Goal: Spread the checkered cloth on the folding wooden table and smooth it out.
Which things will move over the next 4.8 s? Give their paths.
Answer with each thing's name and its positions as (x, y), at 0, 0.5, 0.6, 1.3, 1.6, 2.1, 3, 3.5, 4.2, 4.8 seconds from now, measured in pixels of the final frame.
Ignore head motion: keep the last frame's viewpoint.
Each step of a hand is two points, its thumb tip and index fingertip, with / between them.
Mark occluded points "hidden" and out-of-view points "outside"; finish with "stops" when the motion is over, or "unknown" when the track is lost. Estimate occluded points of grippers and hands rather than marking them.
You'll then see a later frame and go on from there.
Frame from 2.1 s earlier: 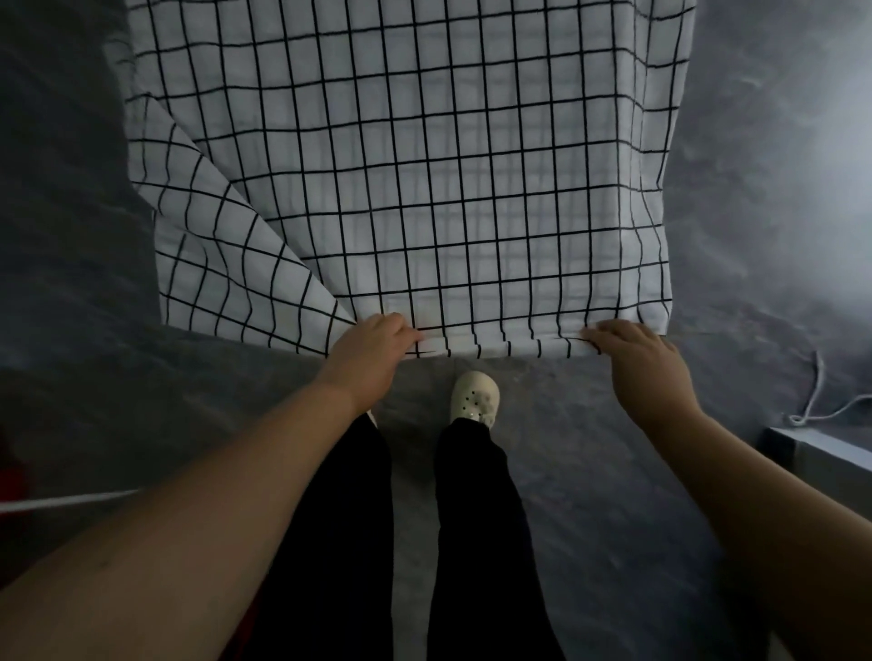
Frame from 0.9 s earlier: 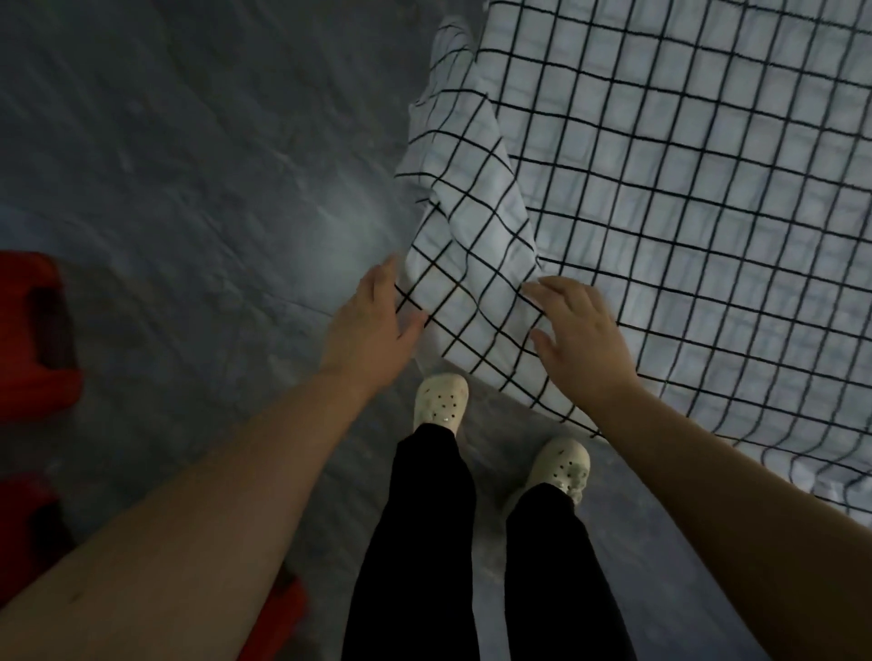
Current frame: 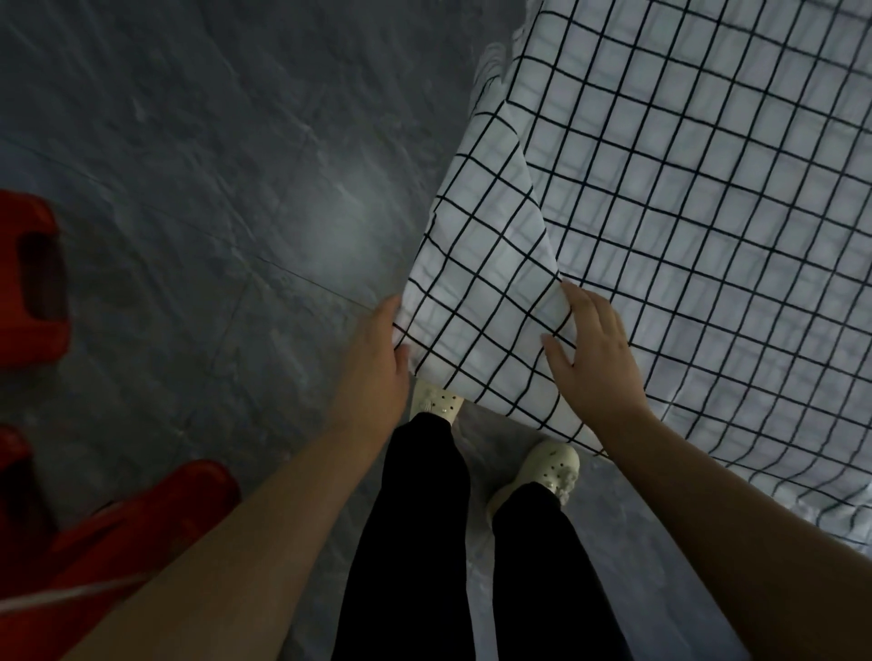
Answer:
white checkered cloth: (640, 245) (633, 246) (636, 242) (662, 232) (650, 236) (669, 236) (648, 240) (648, 241) (757, 199) (804, 204)
left hand: (407, 339)/(397, 291) (388, 355)/(382, 366) (384, 359)/(371, 348) (433, 316)/(434, 308) (431, 344)/(428, 317) (434, 318)/(467, 256) (375, 319)/(381, 288) (424, 325)/(410, 298) (598, 276)/(612, 207) (849, 299)/(864, 216)
right hand: (546, 330)/(564, 281) (528, 319)/(533, 275) (521, 321)/(526, 282) (530, 312)/(533, 274) (516, 331)/(527, 283) (534, 361)/(564, 276) (606, 367)/(631, 290) (554, 350)/(575, 283) (682, 271)/(735, 229) outside

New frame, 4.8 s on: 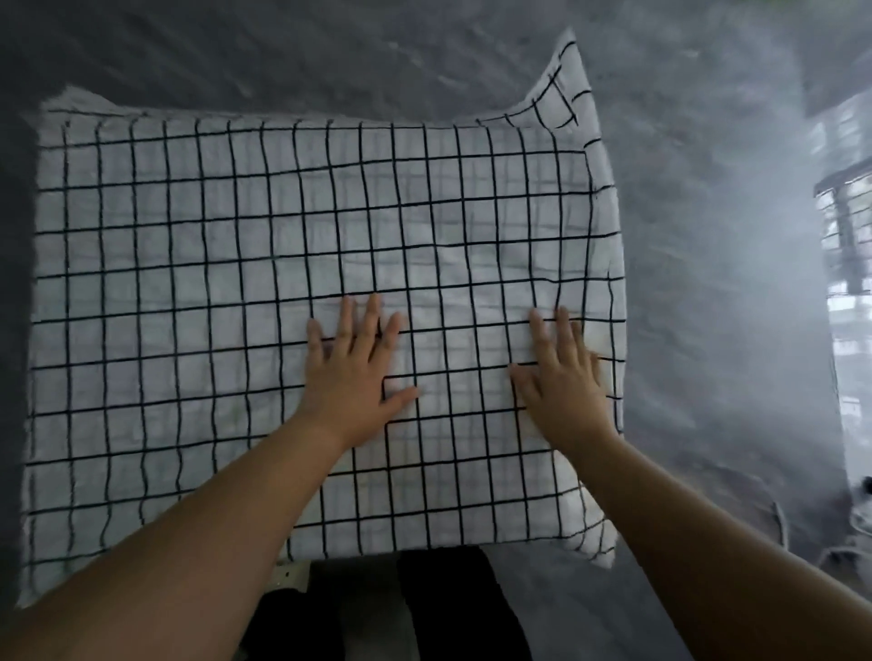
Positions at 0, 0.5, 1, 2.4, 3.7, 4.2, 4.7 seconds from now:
white checkered cloth: (327, 327) (388, 336) (367, 314) (327, 304) (280, 315) (301, 308) (283, 337)
left hand: (422, 383)/(393, 307) (457, 276)/(440, 232) (433, 246)/(429, 183) (336, 171)/(326, 126) (137, 170)/(100, 129) (254, 253)/(235, 191) (452, 473)/(462, 411)
right hand: (512, 363)/(540, 308) (533, 250)/(563, 191) (538, 206)/(556, 194) (460, 171)/(479, 123) (271, 188)/(286, 134) (308, 237)/(328, 178) (501, 444)/(529, 400)

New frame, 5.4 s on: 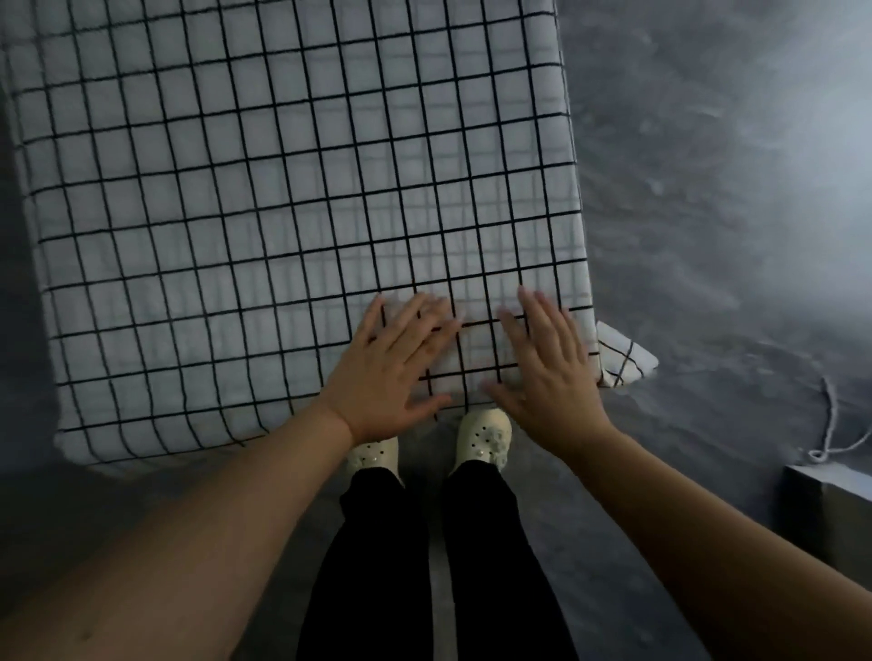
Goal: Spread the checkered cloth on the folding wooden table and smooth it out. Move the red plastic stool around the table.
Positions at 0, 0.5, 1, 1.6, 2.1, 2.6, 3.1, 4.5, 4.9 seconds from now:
white checkered cloth: (307, 218) (342, 219) (282, 211) (220, 191) stops
plain red plastic stool: hidden hidden hidden outside outside outside outside outside (42, 223)
left hand: (449, 390)/(452, 314) (203, 432)/(163, 361) (136, 436)/(108, 374) outside outside outside outside outside outside
right hand: (481, 373)/(507, 302) (261, 423)/(234, 338) (213, 430)/(165, 356) outside outside outside outside outside outside

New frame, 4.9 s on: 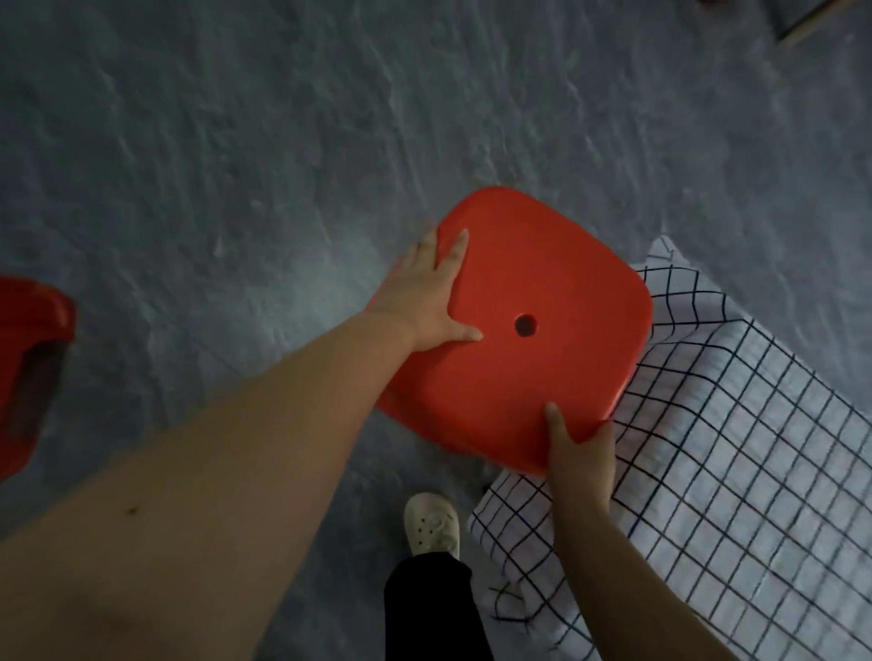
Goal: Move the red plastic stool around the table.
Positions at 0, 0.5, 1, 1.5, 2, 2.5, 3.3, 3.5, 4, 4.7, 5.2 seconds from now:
plain red plastic stool: (518, 330) (492, 344) stops
plain red plastic stool: (30, 368) (30, 368) outside outside (225, 407) (347, 544) outside outside outside stops
left hand: (482, 335)/(462, 222) outside outside outside outside outside/(152, 642) outside outside outside outside outside
right hand: (550, 402)/(588, 403) outside/(24, 221) outside outside (2, 543)/(163, 480) outside outside outside outside outside outside

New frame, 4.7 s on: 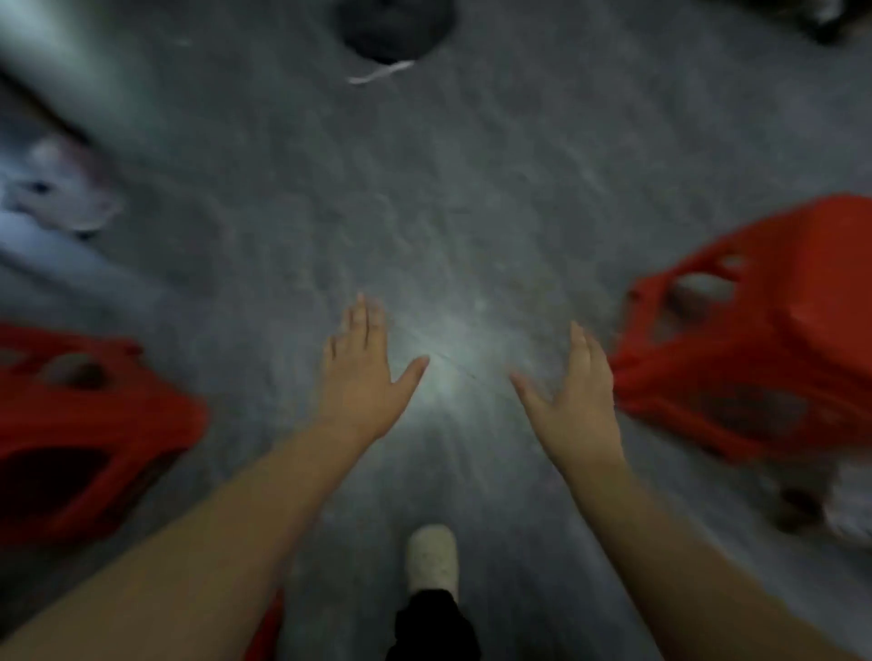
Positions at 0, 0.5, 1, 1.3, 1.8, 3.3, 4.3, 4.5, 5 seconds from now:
red stool with floral printed seat: (82, 429) (82, 429) (82, 429) outside outside outside outside outside outside
left hand: (425, 349)/(372, 294) (97, 368)/(17, 367) outside outside outside unknown
right hand: (511, 369)/(573, 322) (187, 292)/(227, 236) outside outside outside unknown

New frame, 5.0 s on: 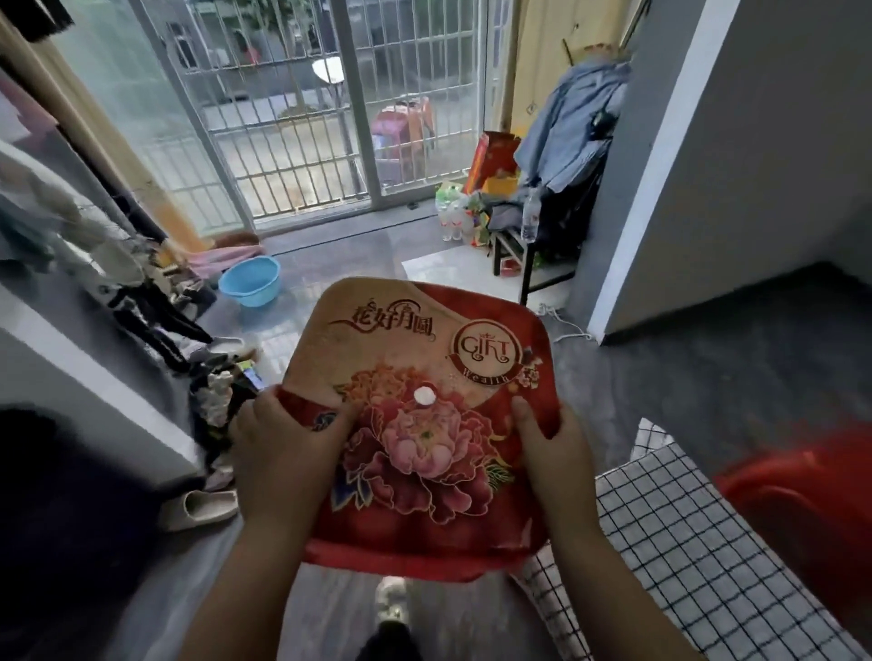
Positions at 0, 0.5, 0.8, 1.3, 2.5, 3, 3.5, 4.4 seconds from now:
red stool with floral printed seat: (422, 423) (507, 308) (535, 350) (548, 387) hidden hidden hidden hidden
left hand: (358, 401)/(287, 388) (484, 288)/(464, 280) (520, 332)/(504, 325) (533, 380)/(518, 354) unknown
right hand: (519, 393)/(524, 393) (542, 329)/(552, 339) (558, 372)/(566, 381) (565, 414)/(580, 423) unknown

